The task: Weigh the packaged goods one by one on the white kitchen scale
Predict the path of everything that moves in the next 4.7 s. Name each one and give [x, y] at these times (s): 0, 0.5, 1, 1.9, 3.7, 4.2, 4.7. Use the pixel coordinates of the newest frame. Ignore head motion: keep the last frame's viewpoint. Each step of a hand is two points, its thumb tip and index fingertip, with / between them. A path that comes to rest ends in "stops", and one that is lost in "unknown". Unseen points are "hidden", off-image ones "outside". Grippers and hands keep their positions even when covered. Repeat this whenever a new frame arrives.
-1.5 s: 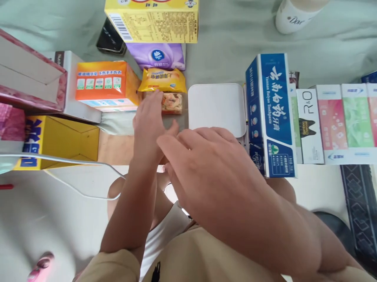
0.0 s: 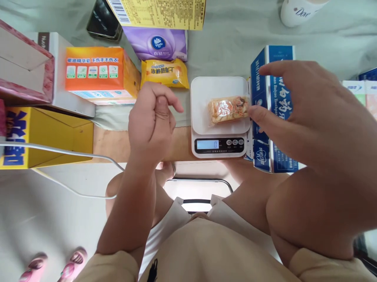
clear-wrapped pastry snack: [229, 109] [228, 109] [361, 27] [306, 64] stops
yellow soap packet: [164, 74] [164, 74] [164, 74] [164, 74] [155, 92] [208, 120] [221, 118]
left hand: [171, 97]/[177, 114] [189, 108]/[180, 112] [190, 112]/[190, 113] [184, 105]/[184, 109] [161, 108]/[143, 80] [202, 133]/[204, 106] [214, 133]/[212, 95]
right hand: [253, 109]/[251, 77] [242, 120]/[225, 97] [325, 73]/[355, 30] [342, 72]/[331, 30] unknown

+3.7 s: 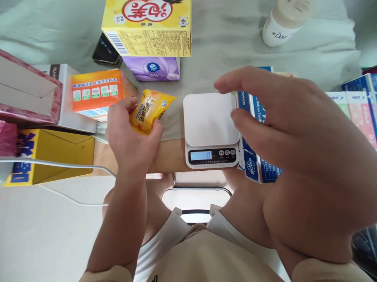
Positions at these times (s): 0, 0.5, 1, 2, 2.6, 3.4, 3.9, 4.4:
yellow soap packet: [150, 110] [197, 136] [207, 134] [204, 134] [376, 17] [287, 70] [294, 70] [294, 70]
left hand: [156, 123]/[139, 100] [193, 146]/[192, 123] [202, 148]/[197, 115] [188, 147]/[188, 109] [162, 144]/[159, 124] [169, 135]/[160, 120] [120, 122]/[121, 119] [84, 122]/[90, 125]

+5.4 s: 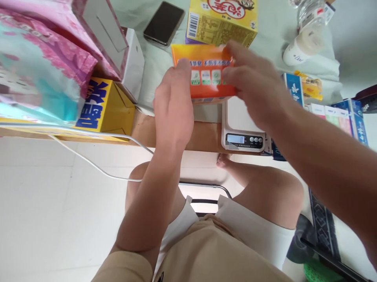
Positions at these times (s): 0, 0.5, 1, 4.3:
orange soap multipack: hidden [252, 99] [323, 98] [323, 98]

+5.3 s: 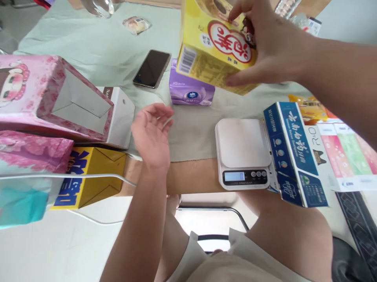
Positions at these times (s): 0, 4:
yellow cream puff box: [220, 43] [376, 146]
purple tissue pack: [191, 88] [202, 77]
left hand: [139, 106]/[161, 108] [216, 90]/[192, 66]
right hand: [227, 89]/[225, 25] outside

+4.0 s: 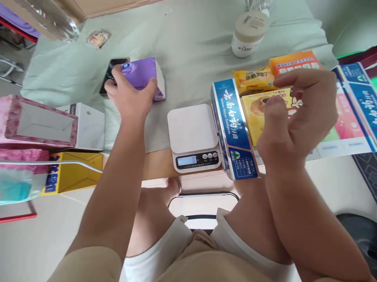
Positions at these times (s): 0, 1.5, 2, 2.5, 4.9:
purple tissue pack: [143, 78] [165, 117] [186, 121] [189, 120] [272, 164]
left hand: [159, 88]/[128, 72] [165, 156]/[140, 101] [120, 100]/[123, 103] [176, 135]/[172, 101] outside

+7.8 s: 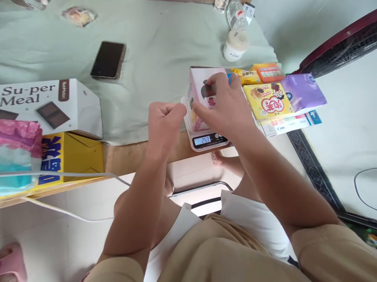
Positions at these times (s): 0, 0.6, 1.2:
pink cartoon girl box: [207, 94] [246, 88] [282, 82]

